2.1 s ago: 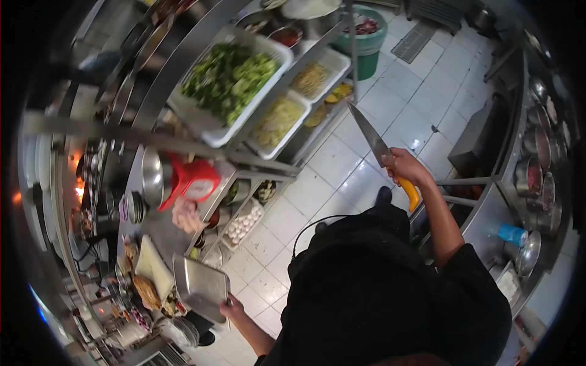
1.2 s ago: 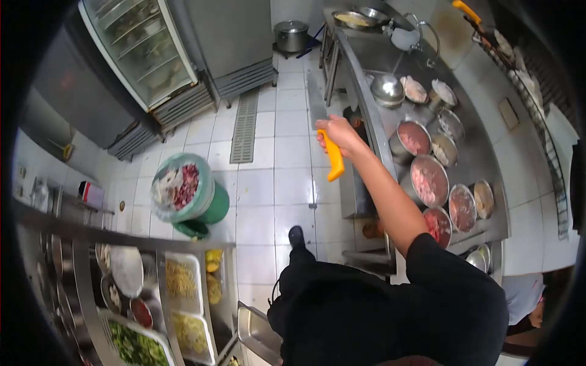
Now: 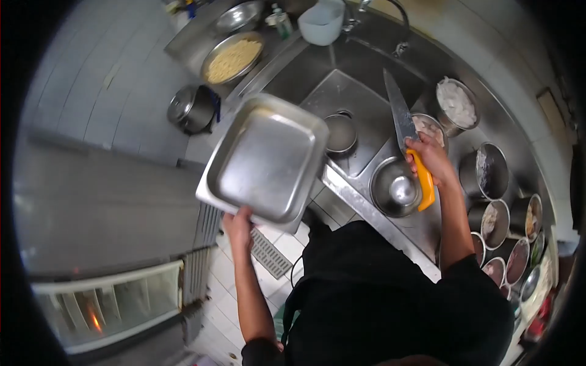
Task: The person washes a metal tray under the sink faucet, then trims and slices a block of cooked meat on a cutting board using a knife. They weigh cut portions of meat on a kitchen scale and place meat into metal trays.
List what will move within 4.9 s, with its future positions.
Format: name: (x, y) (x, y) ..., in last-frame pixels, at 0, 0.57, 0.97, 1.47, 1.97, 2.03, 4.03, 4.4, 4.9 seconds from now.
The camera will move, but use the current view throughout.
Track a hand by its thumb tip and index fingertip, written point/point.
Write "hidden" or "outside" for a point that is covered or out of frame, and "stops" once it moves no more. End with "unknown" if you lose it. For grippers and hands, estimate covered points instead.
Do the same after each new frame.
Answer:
large knife with yellow handle: (408, 139) (376, 144) (353, 145) (346, 97) (352, 73) (354, 75) hidden (377, 355) outside
rectangular metal tray: (266, 161) (364, 112) (367, 90) (367, 90) (367, 90) (367, 90) hidden hidden hidden
left hand: (247, 206)/(245, 201) (350, 120)/(338, 123) (410, 50)/(400, 57) (373, 59)/(370, 59) (364, 91)/(364, 105) (366, 94)/(367, 106) unknown
right hand: (407, 138)/(408, 139) (375, 142)/(378, 148) (351, 145)/(351, 150) (345, 95)/(343, 97) (343, 99)/(351, 93) (344, 102)/(353, 96) unknown

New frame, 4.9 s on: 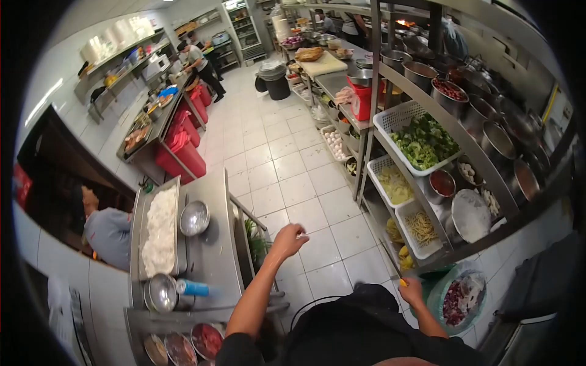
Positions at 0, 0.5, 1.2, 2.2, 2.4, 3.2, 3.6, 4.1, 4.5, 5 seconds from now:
large knife with yellow handle: (396, 271) (346, 142) (339, 97) (353, 91) (342, 96) (323, 90) (317, 70) (310, 74) (311, 75) (303, 78)
large block of roasted pork: (309, 54) (309, 54) (309, 54) (309, 54) (309, 54) (309, 54) (313, 59) (314, 60) (316, 58) (319, 64)
left hand: (307, 236)/(302, 231) (304, 166)/(303, 166) (339, 106)/(338, 98) (346, 98)/(349, 98) (347, 96)/(349, 96) (313, 58)/(311, 54) (307, 53)/(308, 59) (307, 59)/(308, 62) (313, 54)/(323, 50) (318, 56)/(323, 60)
right hand: (398, 284)/(400, 276) (353, 160)/(355, 151) (331, 111)/(337, 106) (336, 103)/(342, 99) (327, 103)/(335, 99) (307, 96)/(313, 96) (305, 74)/(310, 75) (299, 76)/(303, 78) (300, 77)/(304, 79) (291, 79)/(295, 80)

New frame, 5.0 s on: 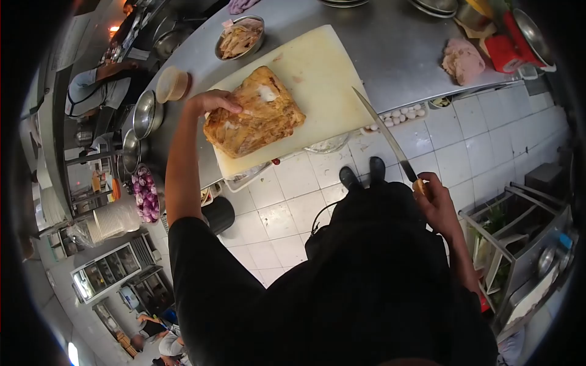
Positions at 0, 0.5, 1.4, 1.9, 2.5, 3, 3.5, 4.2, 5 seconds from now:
large knife with yellow handle: (397, 151) (378, 135) (374, 107) (411, 92) (434, 114) (415, 126) (416, 126) (417, 125) (395, 129)
large block of roasted pork: (254, 113) (257, 126) (258, 87) (309, 50) (309, 92) (297, 88) (294, 59) (286, 54) (294, 83)
left hand: (241, 108)/(240, 102) (238, 126)/(233, 129) (228, 63)/(201, 52) (350, 20)/outside (316, 63)/(312, 34) (302, 123)/(311, 79) (286, 69)/(300, 42) (284, 62)/(296, 42) (313, 43)/(304, 36)
right hand: (418, 189)/(420, 177) (409, 172)/(406, 159) (400, 141)/(400, 128) (421, 118)/(423, 106) (443, 142)/(444, 131) (427, 150)/(428, 142) (428, 146)/(428, 139) (429, 149)/(429, 143) (402, 154)/(410, 148)

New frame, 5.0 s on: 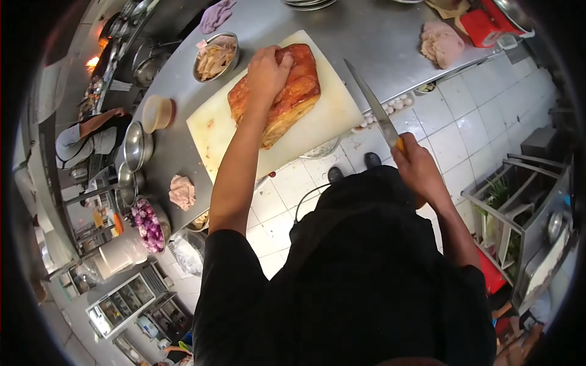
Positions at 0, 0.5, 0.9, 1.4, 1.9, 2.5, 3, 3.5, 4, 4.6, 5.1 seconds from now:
large knife with yellow handle: (385, 124) (338, 124) (328, 131) (323, 132) (321, 110) (309, 97) (305, 85) (307, 97) (311, 107) (309, 103) (319, 122)
large block of roasted pork: (277, 94) (277, 102) (276, 108) stops
left hand: (290, 51)/(279, 45) (290, 58)/(277, 58) stops
right hand: (396, 148)/(403, 141) (346, 152)/(359, 147) (334, 158)/(348, 154) (330, 159)/(343, 158) (325, 134)/(340, 132) (311, 108)/(329, 111) (308, 100)/(323, 100) (310, 111)/(328, 112) (312, 123)/(328, 120) (311, 122)/(327, 116) (323, 150)/(338, 140)

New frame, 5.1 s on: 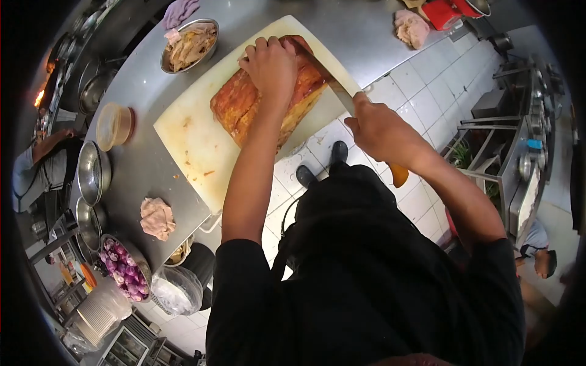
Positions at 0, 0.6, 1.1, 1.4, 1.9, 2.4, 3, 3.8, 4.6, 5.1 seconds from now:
large knife with yellow handle: (342, 93) (321, 75) (338, 93) (325, 80) (393, 148) (423, 114) (410, 82) (348, 62) (383, 59) (350, 104)
large block of roasted pork: (268, 93) (268, 93) (267, 94) (267, 94) (268, 92) (259, 94) (206, 133) stops
strip of roasted pork: hidden hidden (318, 57) (318, 57) (318, 57) (318, 57) (318, 57) (312, 87) (309, 93) (310, 91)
left hand: (286, 41)/(275, 43) (285, 38)/(274, 40) (287, 38)/(275, 38) (287, 41)/(275, 42) (316, 54)/(302, 40) (306, 74)/(291, 56) (324, 76)/(303, 65) (308, 97)/(297, 85) (301, 110)/(291, 98) (298, 105)/(293, 97)
right hand: (353, 121)/(361, 111) (328, 93)/(339, 89) (344, 115)/(353, 110) (331, 105)/(340, 100) (412, 179)/(416, 170) (437, 134)/(439, 125) (429, 104)/(433, 101) (371, 87)/(376, 82) (393, 109)/(398, 98) (376, 133)/(382, 128)

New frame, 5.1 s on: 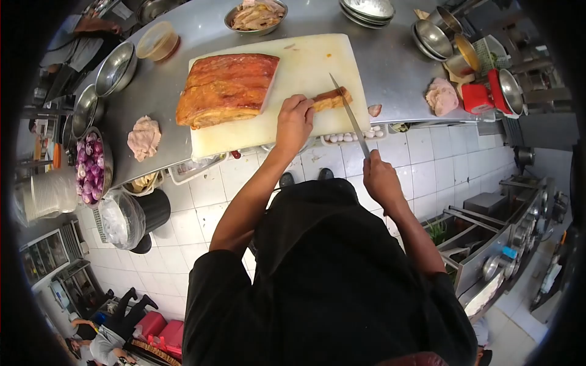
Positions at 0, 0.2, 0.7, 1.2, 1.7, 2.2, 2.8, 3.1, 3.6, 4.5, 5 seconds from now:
large knife with yellow handle: (355, 128) (359, 119) (353, 118) (344, 126) (333, 134) (403, 156) (406, 153) (416, 163) (418, 178) (412, 158) (413, 161)
strip of roasted pork: (328, 101) (326, 101) (324, 101) (324, 102) (326, 102) (328, 94) (299, 54) (240, 16) (243, 16) (243, 16) hidden
small end piece of pork: (375, 110) (375, 110) (375, 110) (375, 110) (375, 110) (375, 110) (375, 110) (375, 110) (375, 110) (381, 89) outside
left hand: (312, 107)/(311, 98) (311, 106)/(310, 99) (307, 107)/(307, 101) (301, 112)/(301, 107) (307, 116)/(304, 100) (344, 98)/(338, 80) (308, 53)/(303, 46) (239, 1)/(236, 0) outside (376, 93)/(379, 90) outside
right hand: (364, 162)/(372, 162) (366, 148)/(375, 148) (362, 147)/(368, 146) (356, 153)/(361, 148) (348, 158)/(354, 157) (401, 166)/(401, 171) (404, 169)/(403, 172) (413, 176)/(413, 181) (414, 192)/(414, 198) (409, 171)/(407, 175) (409, 177)/(408, 181)

